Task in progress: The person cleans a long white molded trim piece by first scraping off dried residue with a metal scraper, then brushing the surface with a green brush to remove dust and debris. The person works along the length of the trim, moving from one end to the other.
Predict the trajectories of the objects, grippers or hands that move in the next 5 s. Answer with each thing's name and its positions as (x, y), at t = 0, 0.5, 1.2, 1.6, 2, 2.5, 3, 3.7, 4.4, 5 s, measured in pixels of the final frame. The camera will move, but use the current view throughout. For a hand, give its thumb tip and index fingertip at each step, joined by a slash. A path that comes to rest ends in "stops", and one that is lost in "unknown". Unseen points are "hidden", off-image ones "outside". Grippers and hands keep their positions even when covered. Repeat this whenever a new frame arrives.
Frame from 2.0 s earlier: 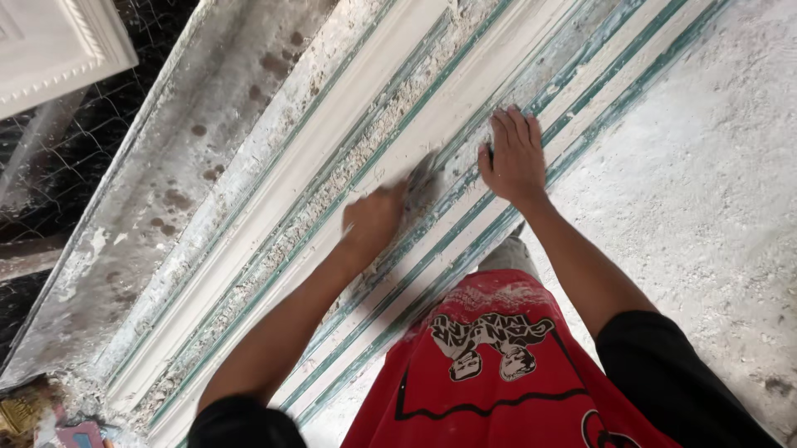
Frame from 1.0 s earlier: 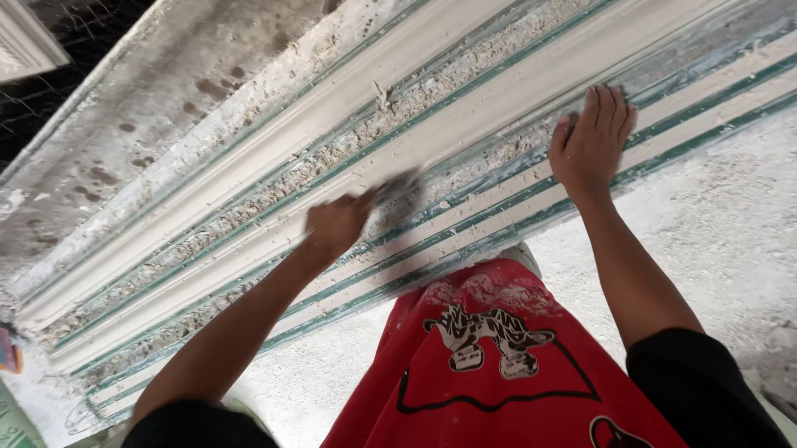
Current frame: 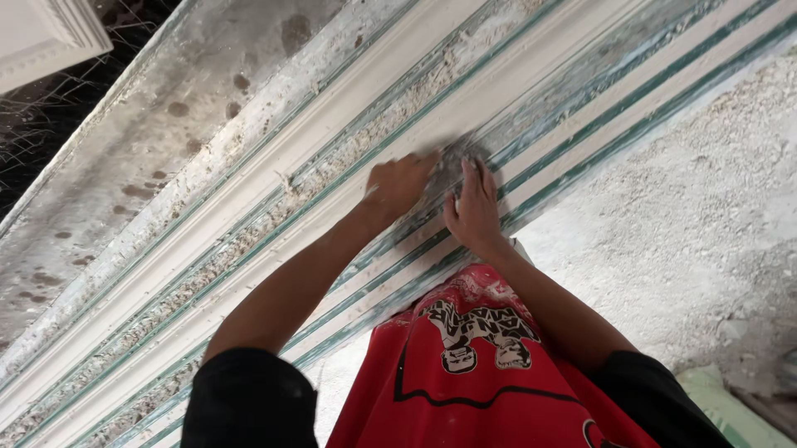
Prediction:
metal scraper with purple handle: (441, 161) (410, 181) (455, 164) (450, 183) (467, 175) (493, 154) (483, 137) (494, 111) (517, 124) (484, 130)
left hand: (421, 178)/(434, 154) (398, 196)/(404, 175) (421, 202)/(451, 156) (422, 209)/(439, 177) (444, 202)/(456, 172) (472, 182)/(475, 149) (469, 152)/(478, 132) (476, 128)/(489, 109) (501, 161)/(498, 143) (475, 151)/(467, 130)
right hand: (452, 190)/(469, 157) (552, 107)/(568, 79) (562, 111)/(578, 84) (564, 112)/(580, 83) (563, 112)/(579, 84) (564, 110)/(580, 82) (561, 113)/(577, 85) (557, 110)/(573, 82) (551, 117)/(570, 80) (568, 115)/(576, 82)

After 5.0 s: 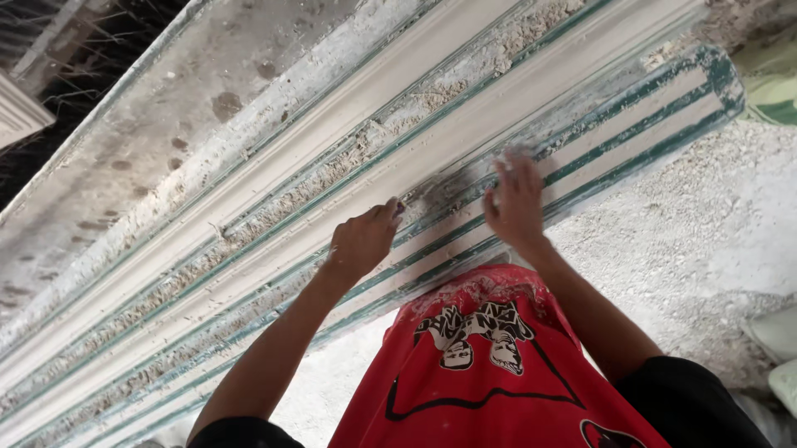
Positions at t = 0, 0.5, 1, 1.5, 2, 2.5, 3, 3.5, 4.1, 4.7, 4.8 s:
metal scraper with purple handle: (403, 203) (416, 179) (417, 181) (424, 178) (439, 171) (444, 166) (453, 163) (475, 146) (495, 128) (538, 98) (495, 128)
left hand: (392, 223)/(389, 201) (407, 183)/(414, 176) (407, 191)/(411, 179) (416, 189)/(424, 173) (424, 190)/(432, 171) (427, 182)/(433, 168) (444, 175)/(451, 157) (456, 167)/(463, 146) (481, 141)/(487, 132) (518, 117)/(528, 100) (476, 150)/(488, 126)
right hand: (490, 189)/(497, 161) (577, 122)/(589, 98) (575, 124)/(587, 98) (576, 126)/(586, 98) (578, 125)/(587, 100) (577, 125)/(587, 98) (577, 125)/(590, 96) (574, 127)/(587, 99) (569, 124)/(585, 92) (592, 112)/(617, 85) (613, 101)/(640, 72)

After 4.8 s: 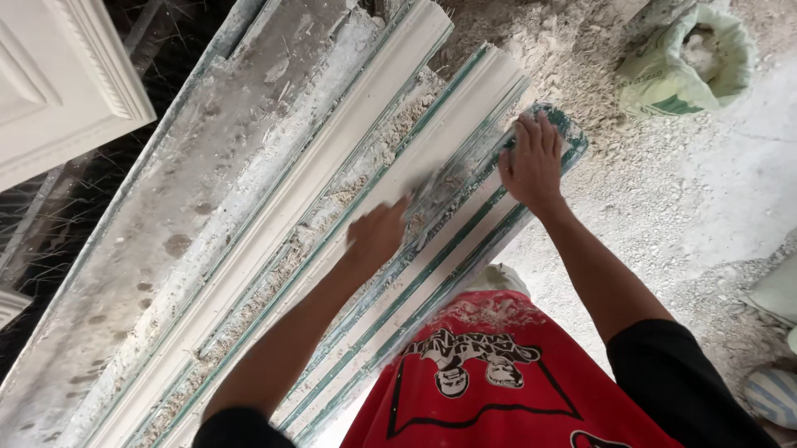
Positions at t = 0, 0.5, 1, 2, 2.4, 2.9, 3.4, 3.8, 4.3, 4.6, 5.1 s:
metal scraper with purple handle: (412, 197) (518, 76) (509, 90) (414, 203) (377, 314) outside outside outside outside outside outside
left hand: (401, 220)/(408, 196) (505, 93)/(500, 97) (489, 109)/(502, 87) (410, 221)/(411, 208) (392, 330)/(376, 316) outside outside outside outside outside outside
right hand: (503, 149)/(515, 121) (499, 149)/(513, 117) (501, 151)/(513, 117) (510, 137)/(521, 112) (483, 169)/(480, 161) (335, 351)/(345, 346) outside outside outside outside outside

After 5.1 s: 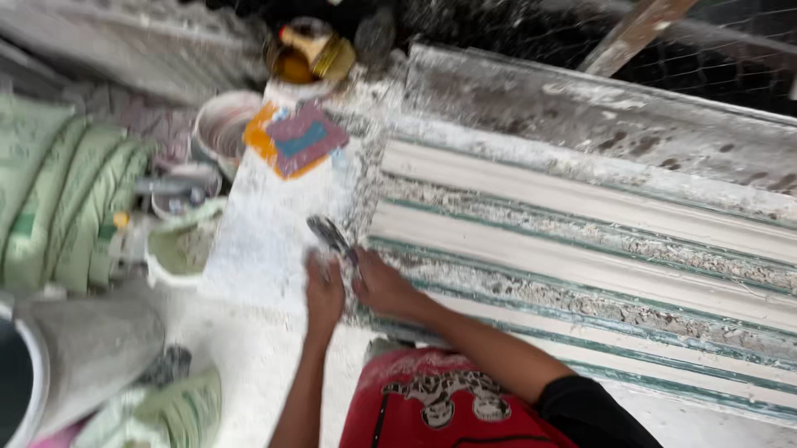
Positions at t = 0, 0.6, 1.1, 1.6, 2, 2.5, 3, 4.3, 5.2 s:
metal scraper with purple handle: (339, 244) (334, 144) (319, 153) stops
green hand brush: hidden outside outside (510, 257) (341, 209) (370, 185) (401, 159) (520, 168) (401, 187)
left hand: (343, 263)/(338, 254) (336, 155)/(312, 124) (442, 159)/(439, 132) (502, 261)/(501, 251) (370, 195)/(369, 197) (382, 182)/(363, 149) (409, 161)/(392, 134) (530, 164)/(526, 165) (431, 141)/(422, 137)
right hand: (355, 281)/(353, 249) (636, 152)/(616, 170) outside (527, 226)/(518, 220) (518, 284)/(522, 266) (558, 266)/(562, 254) (570, 229)/(581, 212) (554, 230)/(564, 215) (684, 260)/(702, 248)

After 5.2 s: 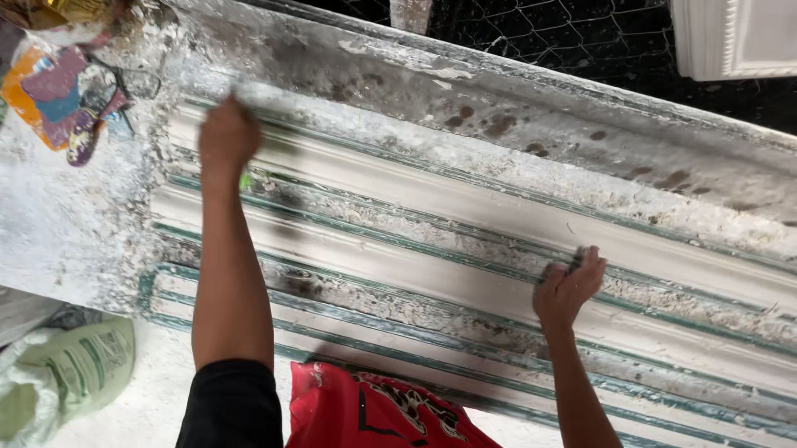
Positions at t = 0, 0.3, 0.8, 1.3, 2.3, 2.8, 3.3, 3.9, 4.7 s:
green hand brush: (244, 156) (518, 199) (294, 165) (223, 135) (496, 255) (470, 259) (299, 214) (162, 227) (144, 172)
left hand: (258, 102)/(250, 95) (520, 188)/(512, 167) (301, 134)/(296, 121) (231, 142)/(221, 115) (475, 251)/(474, 212) (462, 236)/(456, 208) (322, 226)/(311, 209) (172, 231)/(168, 191) (131, 188)/(147, 164)
right hand: (558, 261)/(586, 246) (558, 266)/(580, 244) (555, 260)/(575, 240) (598, 289)/(609, 271) (546, 233)/(553, 216) (470, 226)/(489, 198) (468, 272)/(471, 252) (432, 308)/(458, 287) (338, 337)/(362, 315)

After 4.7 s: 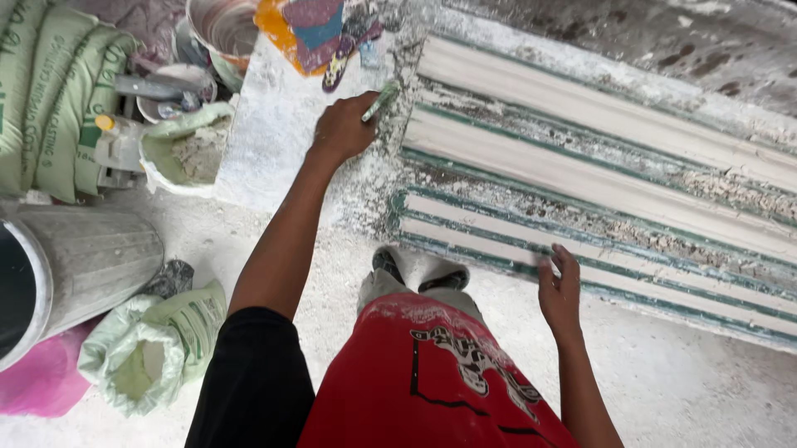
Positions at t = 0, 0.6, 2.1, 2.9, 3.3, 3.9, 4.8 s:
green hand brush: (379, 105) (507, 229) (647, 279) (589, 199) (561, 245) (585, 207) (762, 275)
left hand: (371, 118)/(375, 99) (524, 240)/(520, 198) (636, 290)/(631, 255) (578, 201)/(574, 156) (553, 231)/(544, 200) (593, 232)/(594, 196) (707, 305)/(757, 275)
right hand: (543, 262)/(556, 246) (547, 284)/(556, 280) (685, 323)/(637, 313) (704, 300)/(693, 295) (668, 275)/(662, 262) (705, 299)/(716, 292) (716, 287)/(738, 288)

